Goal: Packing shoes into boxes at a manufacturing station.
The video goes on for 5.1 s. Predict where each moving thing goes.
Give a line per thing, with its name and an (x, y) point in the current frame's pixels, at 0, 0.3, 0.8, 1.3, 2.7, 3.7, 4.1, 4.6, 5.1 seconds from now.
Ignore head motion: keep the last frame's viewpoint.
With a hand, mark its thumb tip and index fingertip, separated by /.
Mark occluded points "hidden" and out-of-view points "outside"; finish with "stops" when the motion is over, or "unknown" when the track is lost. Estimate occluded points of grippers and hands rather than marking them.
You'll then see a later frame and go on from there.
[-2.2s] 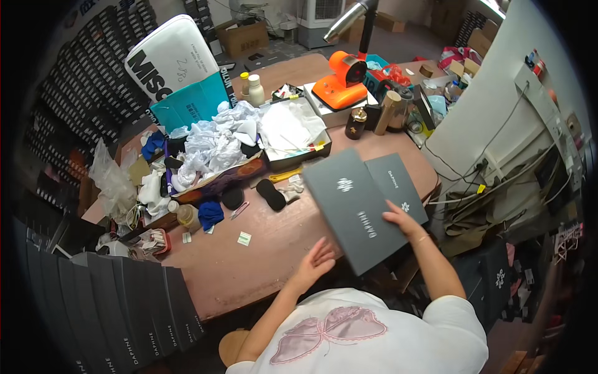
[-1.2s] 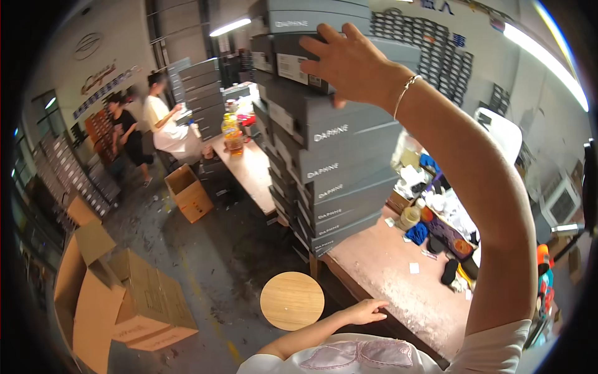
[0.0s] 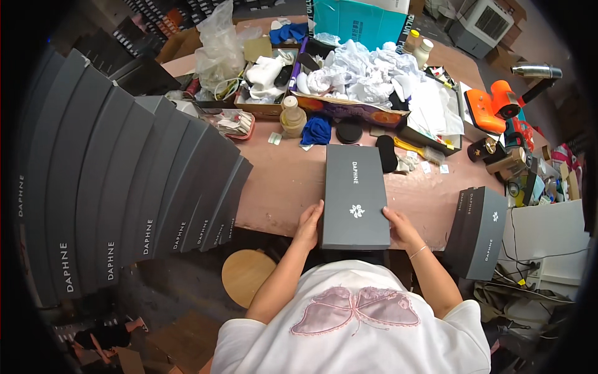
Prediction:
grey shoebox lid: (355, 194) (292, 195) (275, 196) stops
rose-gold heeled sandal: hidden hidden hidden hidden (332, 230) (329, 217) (322, 203) (335, 212) (339, 207)
white shoe dust bag: hidden (357, 195) (357, 200) (357, 196) (331, 213) (326, 207) (321, 200) (328, 203) (350, 200)
left hand: (320, 203)/(323, 202) (270, 197)/(263, 181) (321, 210)/(316, 194) (338, 202)/(354, 205) (309, 190)/(334, 188) (301, 183)/(319, 184) (285, 188)/(311, 182) (292, 181)/(305, 175) (306, 174)/(318, 170)
right hand: (382, 211)/(377, 215) (320, 236)/(323, 220) (368, 196)/(370, 194) (368, 210)/(368, 208) (361, 205)/(357, 208) (371, 221)/(377, 212) (345, 225)/(348, 220) (366, 226)/(361, 212) (390, 212)/(384, 197)

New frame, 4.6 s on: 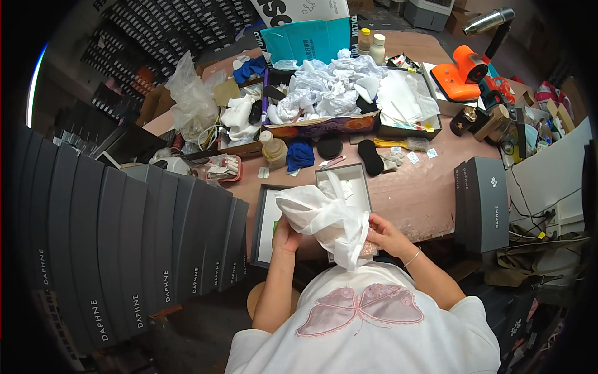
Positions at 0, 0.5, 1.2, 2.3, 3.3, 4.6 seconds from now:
rose-gold heeled sandal: (332, 227) (331, 221) (329, 212) (309, 220) (306, 224) (319, 228)
white shoe dust bag: (325, 220) (346, 211) (308, 207) (263, 197) stops
left hand: (286, 209)/(297, 201) (294, 200)/(304, 194) (240, 197)/(242, 197) (305, 210)/(320, 208) (303, 215)/(319, 214) (316, 218)/(334, 220)
right hand: (363, 233)/(356, 220) (382, 213)/(373, 200) (375, 220)/(372, 207) (336, 236)/(326, 215) (331, 252)/(326, 228) (336, 262)/(333, 250)

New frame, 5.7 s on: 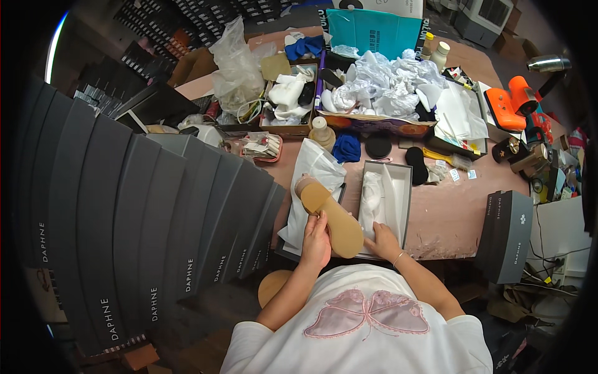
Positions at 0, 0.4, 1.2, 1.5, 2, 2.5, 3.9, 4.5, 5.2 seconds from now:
rose-gold heeled sandal: (331, 216) (324, 197) (321, 210) (312, 207) (324, 208) stops
rose-gold heeled sandal: hidden hidden hidden hidden hidden (369, 213) (373, 216) (371, 239) (370, 248)
white shoe dust bag: (373, 204) (375, 208) (377, 212) (378, 207) (365, 207) (358, 228) (395, 193) stops
left hand: (321, 212)/(326, 201) (323, 210)/(318, 204) (315, 202)/(318, 196) (326, 214)/(308, 196) (351, 242)/(351, 215) (307, 212)/(323, 216) (369, 200)/(382, 195) (361, 219)/(385, 225) (364, 231)/(388, 240)
right hand: (364, 238)/(374, 225) (373, 227)/(373, 228) (380, 225)/(379, 224) (381, 220)/(380, 210) (372, 212)/(372, 201) (405, 221)/(405, 204) (388, 251)/(391, 216) (377, 262)/(375, 240) (368, 277)/(363, 257)

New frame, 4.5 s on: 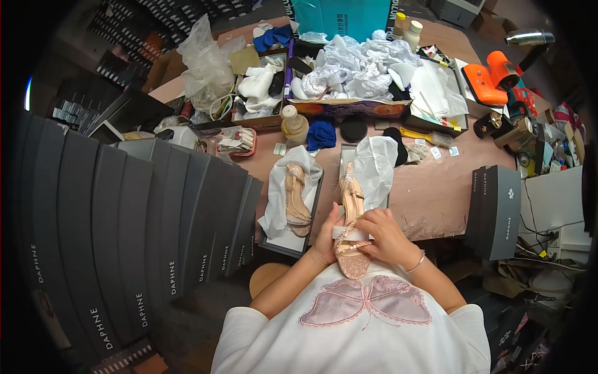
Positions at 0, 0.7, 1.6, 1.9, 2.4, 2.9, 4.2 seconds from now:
rose-gold heeled sandal: (351, 224) (351, 234) (351, 229) (352, 229) (357, 234) (363, 234) (348, 234)
left hand: (339, 205)/(365, 209) (344, 217)/(371, 224) (346, 212)/(371, 222) (346, 214)/(371, 224) (353, 220)/(377, 231) (361, 224)/(380, 231) (346, 220)/(370, 229)
right hand: (359, 247)/(355, 225) (351, 263)/(344, 244) (367, 252)/(368, 241) (368, 252)/(368, 243) (374, 255)/(371, 244) (384, 253)/(380, 249) (368, 261)/(360, 253)

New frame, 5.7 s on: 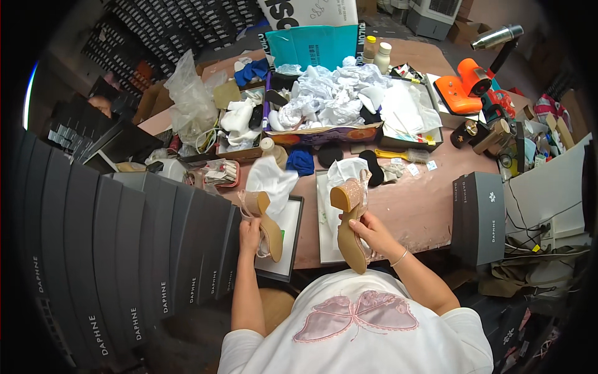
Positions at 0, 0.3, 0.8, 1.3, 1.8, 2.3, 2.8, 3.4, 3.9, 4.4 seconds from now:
rose-gold heeled sandal: (264, 224) (265, 231) (311, 245) (315, 246) (315, 242) (296, 235) (280, 245) stops
rose-gold heeled sandal: (351, 225) (349, 229) (347, 237) (350, 237) (350, 234) (333, 229) (325, 246) stops
left hand: (259, 216)/(261, 219) (248, 218)/(253, 210) (303, 221)/(314, 211) (306, 220)/(317, 213) (307, 223)/(321, 217) (291, 230)/(298, 220) (316, 239)/(327, 225) (317, 246)/(322, 232) (318, 238)/(322, 226) (314, 240)/(319, 228)
right hand: (352, 222)/(346, 213) (352, 212)/(336, 212) (349, 216)/(330, 225) (350, 214)/(330, 225) (354, 224)/(336, 225) (336, 233)/(330, 234) (338, 229)/(339, 229) (336, 172)/(332, 167) (389, 174)/(388, 167) (367, 159)/(366, 155)

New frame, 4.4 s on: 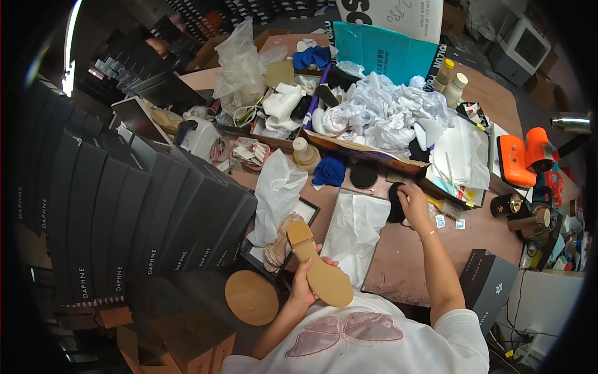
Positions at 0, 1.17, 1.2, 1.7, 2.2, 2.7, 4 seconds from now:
rose-gold heeled sandal: (318, 265) (342, 291) (344, 292) (335, 288) (311, 267) (290, 253) (322, 242)
blue cleaning cloth: (329, 171) (364, 297) (368, 296) (353, 295) (381, 300) (346, 174) (321, 181)
left hand: (309, 260)/(319, 248) (330, 277)/(349, 276) (330, 276)/(348, 274) (320, 273)/(338, 271) (294, 253)/(322, 245) (279, 248)/(298, 240) (297, 236)/(324, 227)
right hand: (397, 194)/(398, 189) (339, 304)/(344, 298) (343, 309)/(348, 302) (335, 300)/(340, 293) (381, 300)/(381, 297) (363, 160)/(353, 157) (329, 294)/(347, 253)

